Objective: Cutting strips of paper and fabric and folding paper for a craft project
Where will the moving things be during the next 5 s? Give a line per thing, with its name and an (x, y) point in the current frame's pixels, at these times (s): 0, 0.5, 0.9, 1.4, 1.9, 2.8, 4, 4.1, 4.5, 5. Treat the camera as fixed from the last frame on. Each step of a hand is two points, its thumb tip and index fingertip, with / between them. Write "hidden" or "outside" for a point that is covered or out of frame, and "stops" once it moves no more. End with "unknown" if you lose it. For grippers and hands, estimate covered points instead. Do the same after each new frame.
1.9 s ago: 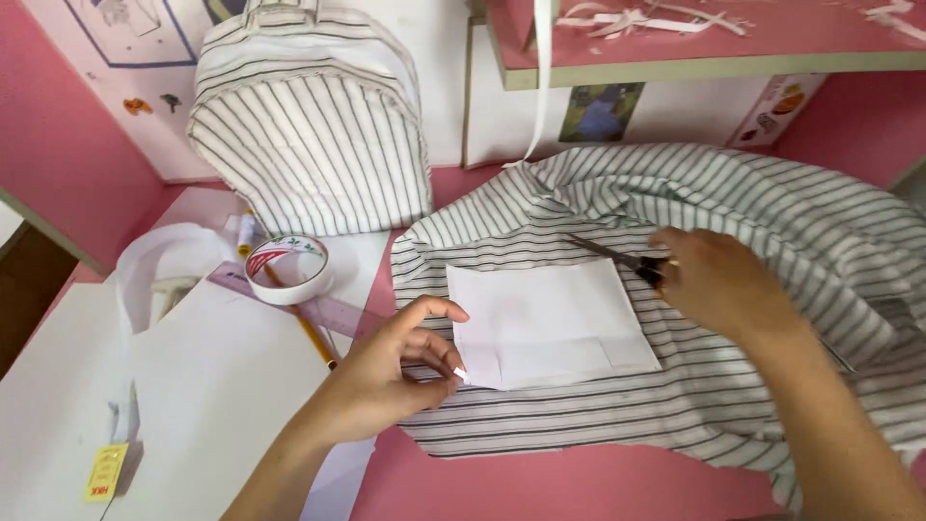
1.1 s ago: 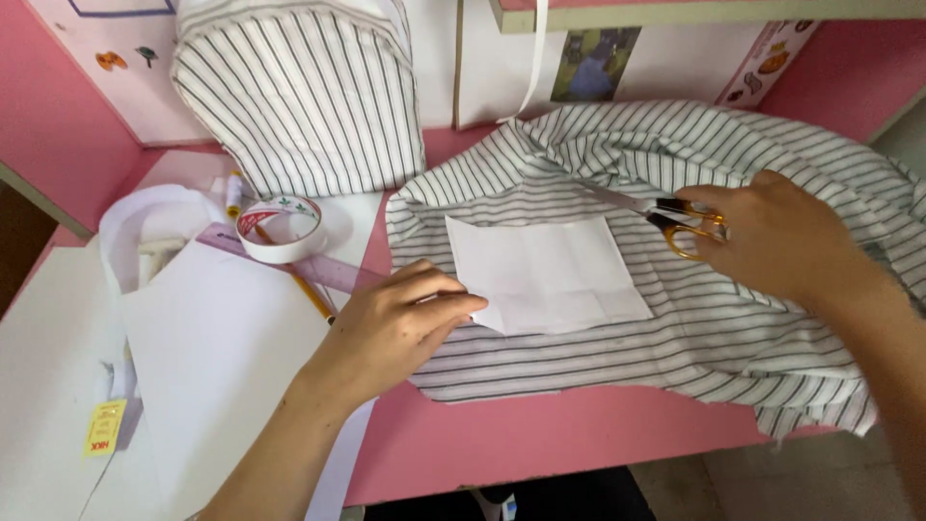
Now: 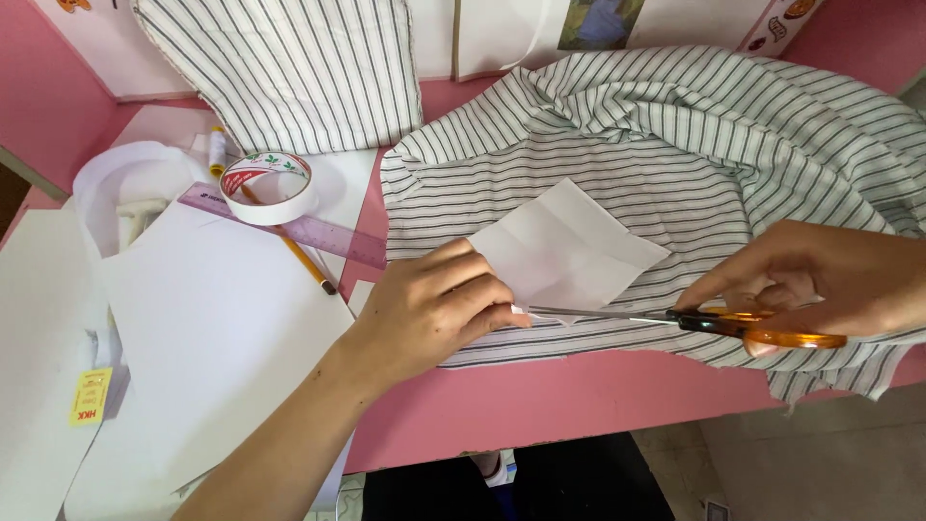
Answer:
orange-handled scissors: (694, 320) (701, 312) (687, 311) (678, 317) (672, 320) (673, 280) (660, 188) (681, 153) (694, 145) (687, 141)
folded white paper: (564, 252) (562, 258) (560, 259) (557, 260) (555, 260) (536, 253) (522, 231) stops
small white paper scrap: (518, 308) (531, 308) (533, 308) (535, 309) (535, 305) (544, 247) hidden hidden hidden hidden
left hand: (534, 310)/(499, 309) (542, 317)/(488, 310) (546, 321)/(493, 314) (542, 323)/(489, 315) (543, 322)/(486, 312) (527, 322)/(532, 327) (449, 208)/(457, 186) (442, 218)/(458, 202) (512, 214)/(520, 199) outside
right hand: (738, 333)/(665, 315) (750, 332)/(679, 302) (729, 317)/(667, 305) (724, 323)/(665, 315) (723, 337)/(662, 324) (703, 303)/(650, 278) (685, 218)/(678, 168) (691, 192)/(688, 142) (697, 172)/(700, 133) (690, 168)/(698, 128)

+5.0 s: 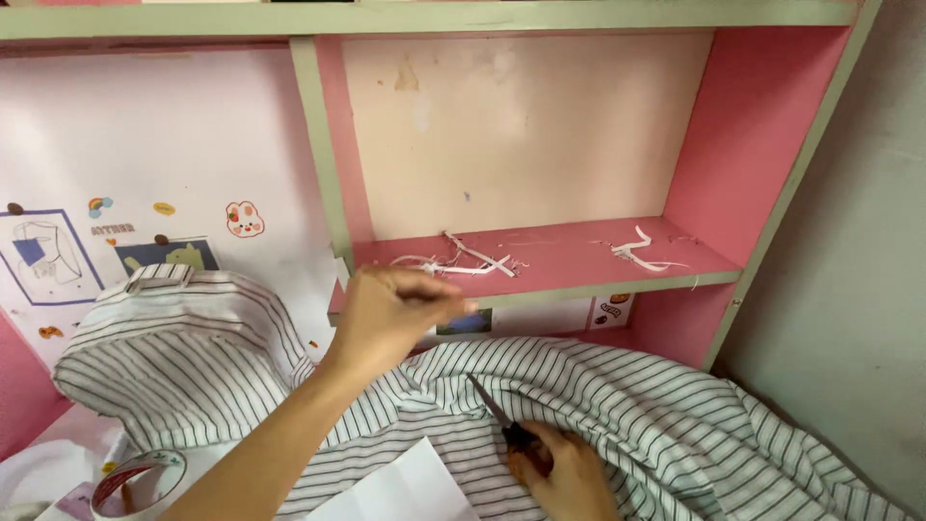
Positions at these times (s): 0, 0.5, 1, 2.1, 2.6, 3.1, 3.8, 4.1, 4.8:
left hand: (476, 304)/(466, 293) (450, 234)/(461, 210) (456, 240)/(463, 218) (458, 228)/(468, 219) (474, 240)/(477, 234) (472, 236)/(464, 234) (464, 234)/(467, 227) (439, 225)/(464, 214) (471, 244)/(475, 233)

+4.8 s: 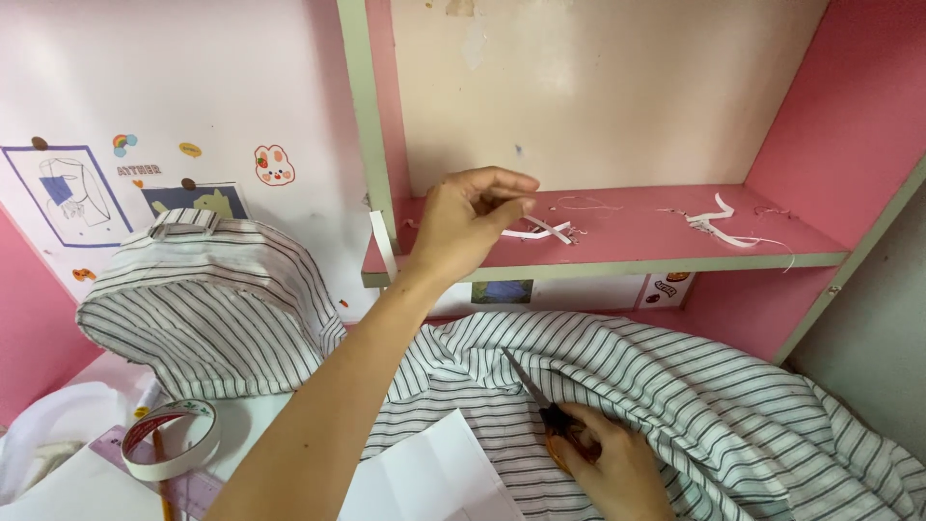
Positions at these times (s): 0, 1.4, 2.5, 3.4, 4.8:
orange-handled scissors: (553, 415) (552, 417) (554, 417) (553, 418) (530, 400)
long white tape strip: (386, 258) (386, 258) (386, 258) (386, 258) (403, 278)
left hand: (531, 202)/(537, 189) (515, 200)/(526, 180) (517, 228)/(540, 211) (518, 233)/(531, 195) (403, 350)/(402, 342)
right hand: (555, 444)/(560, 406) (555, 443)/(560, 406) (557, 446)/(560, 408) (554, 445)/(557, 407) (530, 439)/(536, 392)

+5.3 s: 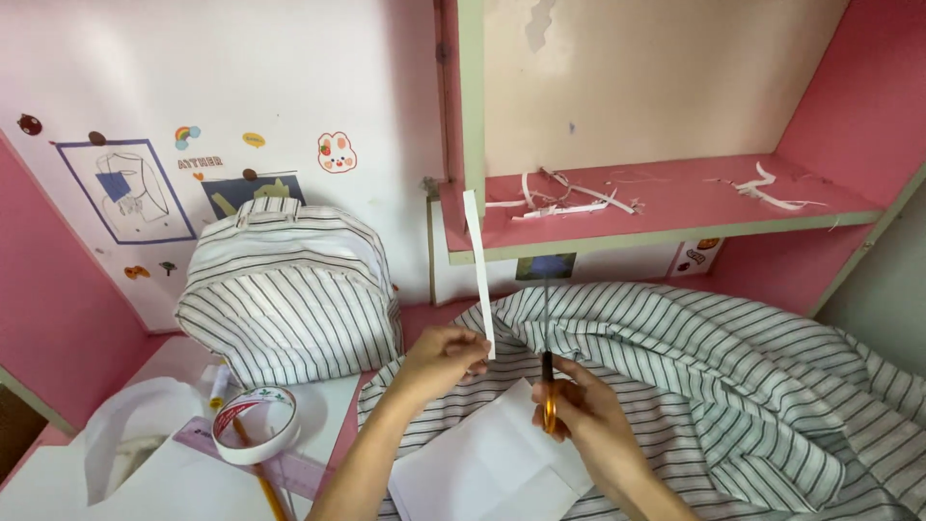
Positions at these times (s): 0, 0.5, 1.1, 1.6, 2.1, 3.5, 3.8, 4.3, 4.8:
orange-handled scissors: (547, 365) (524, 394) (516, 401) (514, 401) (513, 405) (506, 414) stops
left hand: (489, 347)/(492, 352) (502, 342)/(505, 341) (495, 343)/(500, 345) (495, 344)/(497, 346) (494, 344)/(496, 346) (474, 351)/(480, 355) (468, 327)/(467, 355) (467, 336)/(468, 343) (464, 339)/(468, 341)
right hand: (543, 390)/(539, 362) (524, 414)/(516, 395) (514, 415)/(503, 412) (507, 414)/(500, 409) (504, 421)/(504, 401) (494, 434)/(494, 417) stops

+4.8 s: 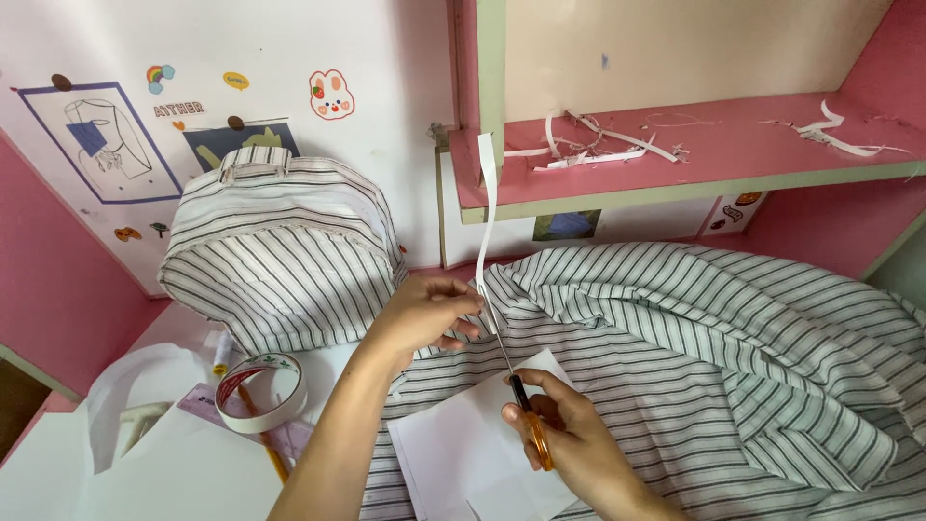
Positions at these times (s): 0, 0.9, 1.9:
left hand: (477, 303)/(482, 305) (493, 311)/(489, 318) (475, 311)/(477, 317)
right hand: (506, 410)/(503, 389) (522, 397)/(502, 401) (517, 417)/(515, 416)

